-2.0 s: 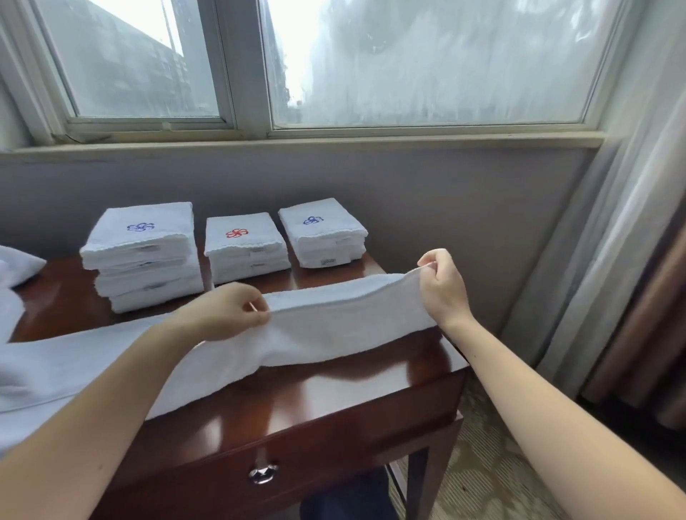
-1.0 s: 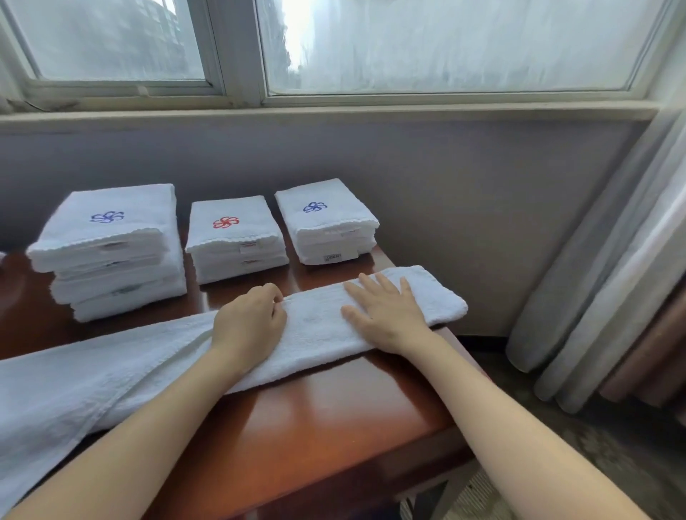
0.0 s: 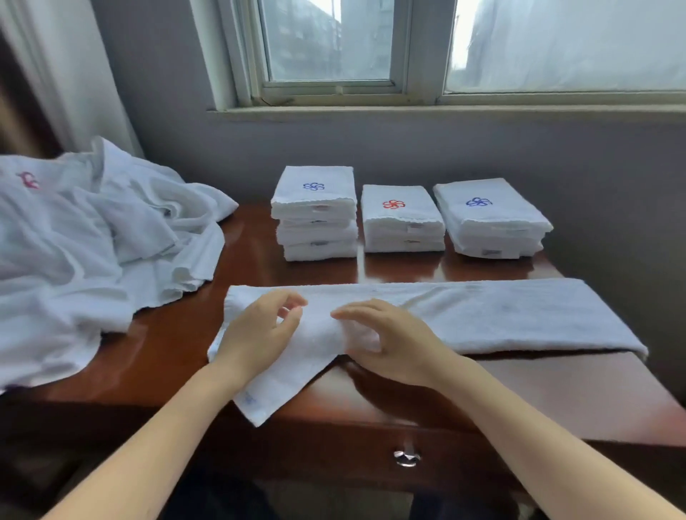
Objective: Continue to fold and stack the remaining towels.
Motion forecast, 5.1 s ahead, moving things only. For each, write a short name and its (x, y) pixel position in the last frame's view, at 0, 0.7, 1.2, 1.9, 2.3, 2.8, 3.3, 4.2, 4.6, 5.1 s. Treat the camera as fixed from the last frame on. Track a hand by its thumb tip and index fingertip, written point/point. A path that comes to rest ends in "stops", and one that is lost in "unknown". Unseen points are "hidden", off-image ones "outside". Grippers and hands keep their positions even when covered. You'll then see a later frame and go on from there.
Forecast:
white towel with red flower emblem: (445, 316) (400, 323) (403, 318) (402, 313) (420, 314) (410, 313) (394, 314) (349, 308) (344, 323) (372, 310)
left hand: (297, 307)/(307, 303) (222, 312)/(226, 284) (237, 290)/(246, 281) (230, 305)/(223, 291) (258, 294)/(275, 274) (253, 305)/(251, 280) (229, 309)/(201, 303) (152, 254)/(143, 277) (282, 241)/(283, 240) (308, 247)/(325, 249)
right hand: (351, 348)/(333, 316) (267, 396)/(254, 387) (257, 359)/(262, 355) (247, 286)/(245, 278) (306, 293)/(295, 277) (275, 307)/(289, 280) (249, 309)/(264, 278) (211, 329)/(223, 297) (307, 225)/(283, 236) (377, 289)/(373, 263)

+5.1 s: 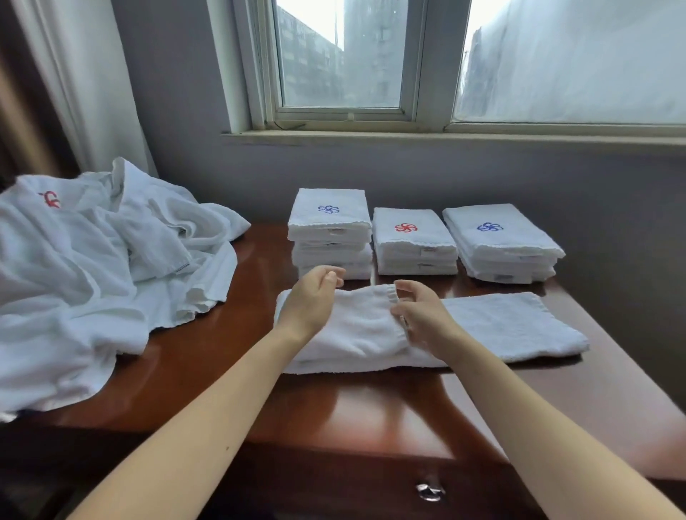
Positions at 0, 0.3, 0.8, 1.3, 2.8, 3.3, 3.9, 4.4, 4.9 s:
white towel with red flower emblem: (391, 335) (398, 333) (418, 343) (441, 332) (343, 338) (312, 333) (277, 342) (271, 345) (272, 344)
left hand: (329, 271)/(345, 272) (337, 300)/(344, 286) (393, 345)/(364, 294) (353, 326)/(343, 294) (451, 283)/(469, 285) (291, 213)/(329, 231) (234, 310)/(238, 304) (241, 296)/(253, 265) (246, 311)/(263, 300)
right hand: (396, 314)/(391, 286) (406, 308)/(404, 282) (398, 304)/(404, 291) (363, 324)/(362, 300) (460, 287)/(479, 250) (296, 241)/(316, 203) (272, 298)/(255, 269) (285, 314)/(296, 301) (290, 314)/(294, 296)

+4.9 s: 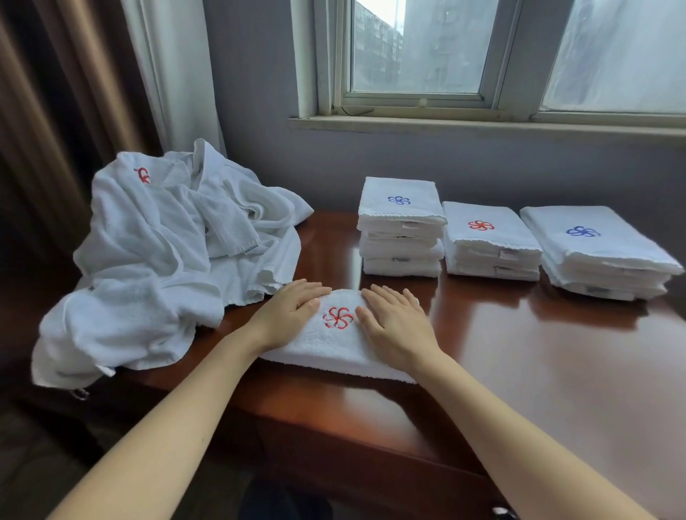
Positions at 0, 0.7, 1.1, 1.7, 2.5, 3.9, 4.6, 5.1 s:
white towel with red flower emblem: (338, 335) (366, 329) (399, 343) (407, 348) (467, 264) (475, 225) (489, 213) (489, 213)
white towel with dark red flower emblem: (145, 311) (145, 311) (145, 311) (145, 311) (145, 311) (145, 311) (145, 311) (166, 311)
left hand: (314, 299)/(329, 288) (354, 317)/(340, 301) (384, 373)/(397, 346) (382, 398)/(395, 335) (449, 288)/(463, 220) (483, 212)/(469, 224) (291, 266)/(281, 228) (156, 315)/(139, 286)
right hand: (359, 306)/(361, 288) (442, 352)/(424, 339) (480, 342)/(472, 315) (486, 395)/(470, 335) (565, 309)/(558, 234) (531, 217)/(518, 215) (324, 250)/(307, 224) (201, 281)/(180, 256)

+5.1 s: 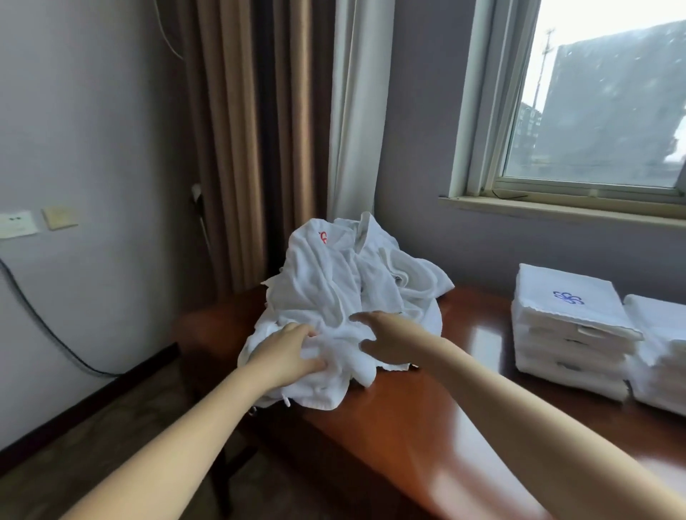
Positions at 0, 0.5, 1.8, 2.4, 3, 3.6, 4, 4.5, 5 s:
white towel with dark red flower emblem: (332, 359) (327, 363) (475, 423) (524, 440) (618, 430) (669, 481) outside outside outside
left hand: (325, 361)/(314, 331) (327, 327)/(307, 345) (448, 397)/(448, 394) (591, 370)/(590, 349) (667, 257)/(606, 268) outside/(639, 177) (571, 384)/(583, 353) outside outside
right hand: (365, 340)/(350, 312) (350, 322)/(339, 315) (563, 425)/(569, 433) (603, 373)/(612, 386) outside outside outside/(682, 403) outside outside

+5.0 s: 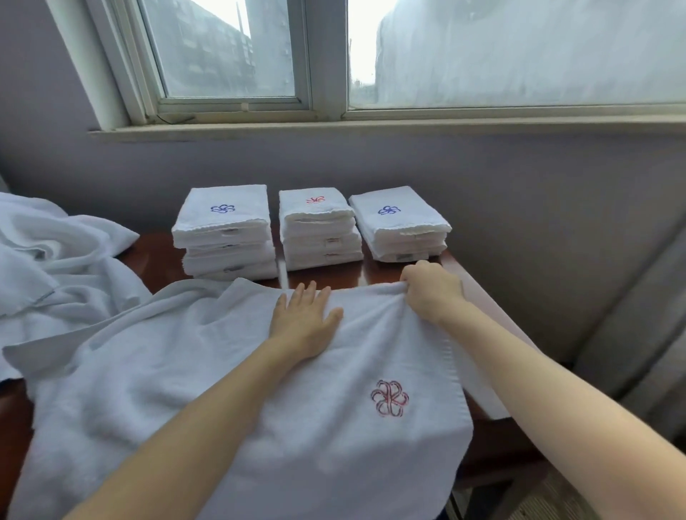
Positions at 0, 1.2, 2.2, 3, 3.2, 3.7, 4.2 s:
white towel with dark red flower emblem: (279, 402) (320, 361) (305, 414) (362, 382) (372, 380) (372, 365) (364, 344)
left hand: (337, 306)/(327, 284) (326, 252)/(314, 253) (335, 345)/(335, 334) (399, 312)/(395, 290) (414, 307)/(408, 286) (318, 293)/(325, 289) (174, 370)/(193, 368)
right hand: (417, 286)/(405, 281) (427, 236)/(415, 229) (434, 326)/(440, 346) (431, 308)/(429, 285) (444, 301)/(441, 280) (359, 298)/(350, 278) (214, 376)/(222, 360)

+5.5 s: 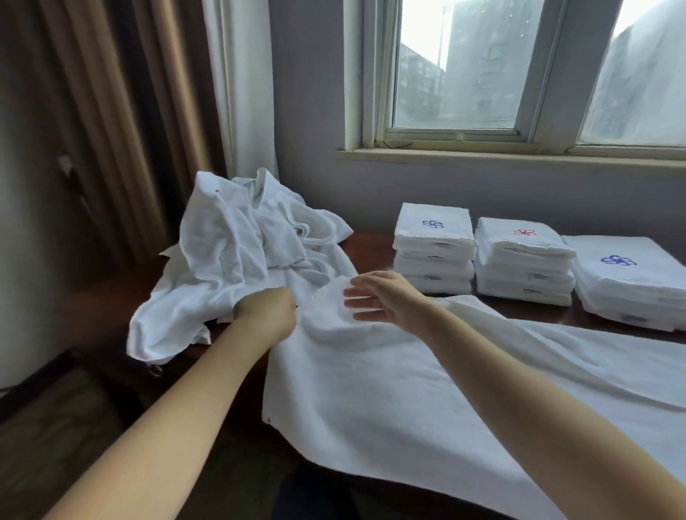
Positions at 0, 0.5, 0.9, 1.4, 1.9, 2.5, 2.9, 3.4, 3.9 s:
white towel with dark red flower emblem: (450, 391) (470, 389) (468, 383) (473, 378) (499, 412) (503, 420) (515, 426) (509, 413) (488, 394)
left hand: (287, 306)/(287, 312) (381, 301)/(384, 289) (404, 288)/(414, 283) (397, 252)/(390, 258) (371, 318)/(359, 296) (413, 347)/(399, 320) (448, 342)/(431, 319) (354, 315)/(336, 305) (348, 287)/(349, 283)
right hand: (354, 284)/(349, 285) (437, 304)/(428, 285) (456, 294)/(443, 293) (467, 258)/(458, 260) (436, 317)/(428, 320) (450, 347)/(448, 325) (484, 347)/(481, 322) (413, 319)/(407, 306) (409, 304)/(400, 296)

